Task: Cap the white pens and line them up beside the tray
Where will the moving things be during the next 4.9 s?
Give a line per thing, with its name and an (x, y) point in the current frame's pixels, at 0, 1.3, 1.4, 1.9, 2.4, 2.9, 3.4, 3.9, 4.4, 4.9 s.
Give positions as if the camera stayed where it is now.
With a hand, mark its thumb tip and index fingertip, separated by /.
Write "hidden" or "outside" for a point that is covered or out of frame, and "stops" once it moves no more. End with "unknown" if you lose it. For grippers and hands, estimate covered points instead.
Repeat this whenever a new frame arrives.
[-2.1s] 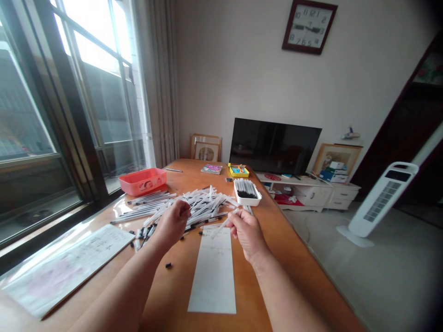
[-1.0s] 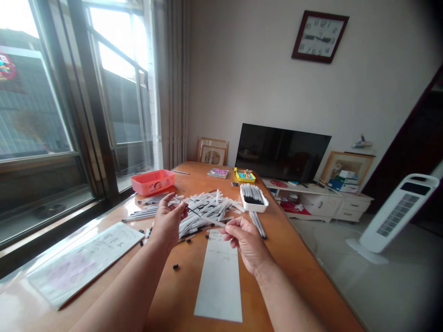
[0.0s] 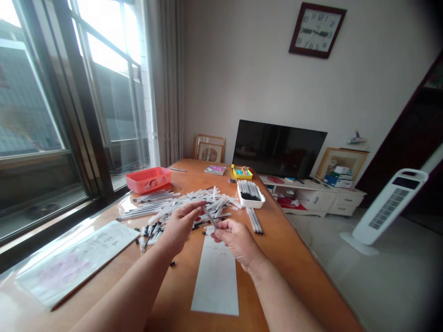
white pen: (212, 220) (224, 220) (224, 220) (213, 222) stops
small black pen end cap: (204, 233) hidden hidden (199, 209) (201, 207) hidden hidden hidden hidden hidden
left hand: (204, 208)/(207, 204) (203, 234)/(207, 236) (203, 234)/(206, 236) (199, 209)/(200, 205) (200, 209)/(201, 204) (200, 209)/(202, 206) (201, 209)/(203, 208) (200, 206)/(201, 206) (198, 204)/(196, 202) (199, 204)/(199, 207)
right hand: (214, 231)/(215, 231) (224, 224)/(224, 224) (224, 224)/(224, 225) (216, 234)/(216, 234) (215, 236)/(214, 236) (215, 236)/(215, 237) (218, 231)/(217, 234) (219, 226)/(216, 236) stops

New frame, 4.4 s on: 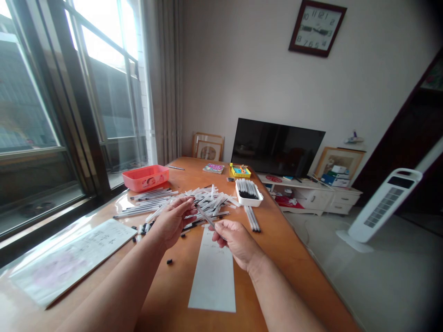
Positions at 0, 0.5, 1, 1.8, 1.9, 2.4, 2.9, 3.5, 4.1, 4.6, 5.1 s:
white pen: (209, 221) (209, 222) (208, 223) (209, 225) (208, 223) (209, 227) (209, 228) (222, 220) (233, 216) (233, 216) (228, 214)
left hand: (195, 203)/(194, 200) (196, 202)/(197, 205) (197, 204)/(196, 208) (197, 204)/(197, 209) (198, 205)/(196, 210) (196, 205)/(200, 205) (200, 207)/(202, 209) (190, 200)/(192, 202) (185, 225)/(189, 226) (196, 218)/(195, 219) (206, 214)/(203, 213)
right hand: (215, 224)/(212, 234) (214, 225)/(213, 236) (213, 225)/(211, 235) (213, 224)/(209, 232) (211, 226)/(210, 231) (214, 225)/(209, 236) (210, 227)/(205, 238) (222, 217)/(219, 224) (232, 212)/(233, 218) (232, 212)/(233, 217) (231, 211)/(233, 212)

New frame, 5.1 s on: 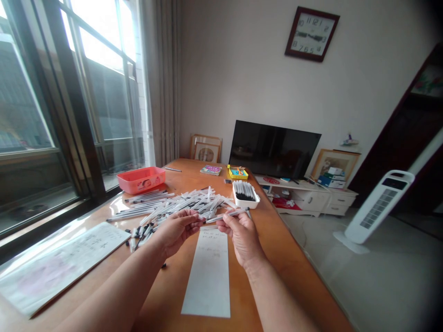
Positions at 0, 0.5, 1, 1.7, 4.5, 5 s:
white pen: (223, 217) (223, 216) (224, 216) (220, 215) (252, 221) (252, 221)
left hand: (201, 217)/(198, 215) (206, 221)/(203, 220) (208, 221)/(206, 225) (207, 221)/(205, 224) (173, 211)/(173, 210) (174, 226)/(179, 226)
right hand: (226, 214)/(229, 214) (224, 214)/(226, 215) (225, 213)/(228, 214) (222, 216)/(224, 216) (260, 225)/(257, 228) (252, 219)/(248, 222)

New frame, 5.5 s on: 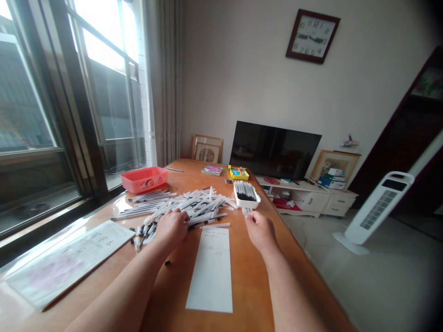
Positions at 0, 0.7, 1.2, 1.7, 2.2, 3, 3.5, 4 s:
white pen: (218, 225) (218, 225) (219, 224) (219, 223) (219, 222) (209, 228) stops
left hand: (185, 223)/(187, 223) (198, 228)/(201, 230) (186, 229)/(189, 231) (189, 229)/(190, 232) (191, 224)/(192, 228) (187, 202)/(182, 196) (192, 203)/(187, 200) (201, 211)/(201, 209)
right hand: (249, 217)/(247, 224) (225, 229)/(221, 217) (230, 228)/(227, 231) (230, 227)/(227, 229) (231, 226)/(227, 229) (220, 239)/(217, 239) (218, 240)/(217, 242) (216, 239)/(214, 240)

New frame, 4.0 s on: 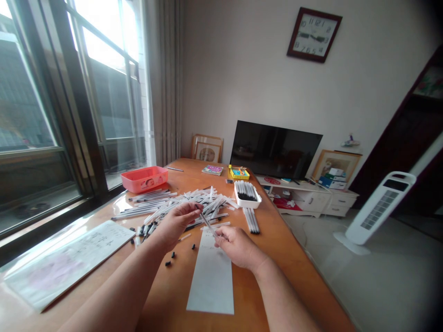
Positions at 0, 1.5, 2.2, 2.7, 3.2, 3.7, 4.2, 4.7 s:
left hand: (201, 211)/(202, 209) (201, 213)/(199, 216) (201, 213)/(199, 219) (200, 215)/(199, 221) (200, 217)/(197, 224) (201, 216)/(199, 222) (200, 210)/(201, 208) (202, 208)/(203, 207)
right hand: (217, 240)/(214, 240) (221, 238)/(216, 237) (220, 238)/(215, 239) (220, 239)/(215, 241) (220, 238)/(216, 242) (218, 234)/(216, 243) (218, 229)/(214, 232) (217, 228)/(215, 232)

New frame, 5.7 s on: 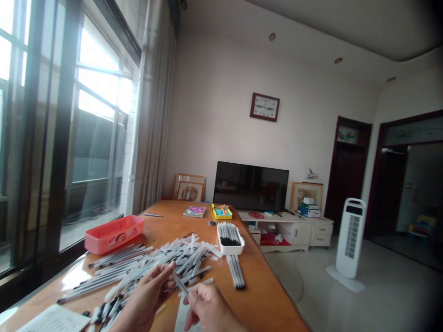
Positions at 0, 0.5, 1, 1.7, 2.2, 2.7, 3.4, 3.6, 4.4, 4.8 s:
white pen: (182, 286) (183, 284) (185, 285) (185, 282) (187, 282) (186, 279) (186, 282) (183, 285) (213, 279) (212, 279)
left hand: (178, 266)/(172, 272) (177, 268)/(174, 269) (175, 266)/(177, 262) (174, 267)/(176, 262) (174, 266)/(176, 261) (172, 264)/(178, 259) (175, 265)/(176, 262) (176, 267)/(177, 265) (167, 270)/(167, 269) (172, 286)/(177, 284)
right hand: (189, 288)/(184, 304) (190, 288)/(187, 301) (196, 280)/(190, 303) (192, 288)/(193, 297) (193, 286)/(193, 296) (199, 281)/(193, 304) (197, 286)/(192, 304) (191, 294)/(186, 305) (211, 272)/(214, 281) (211, 272)/(213, 282)

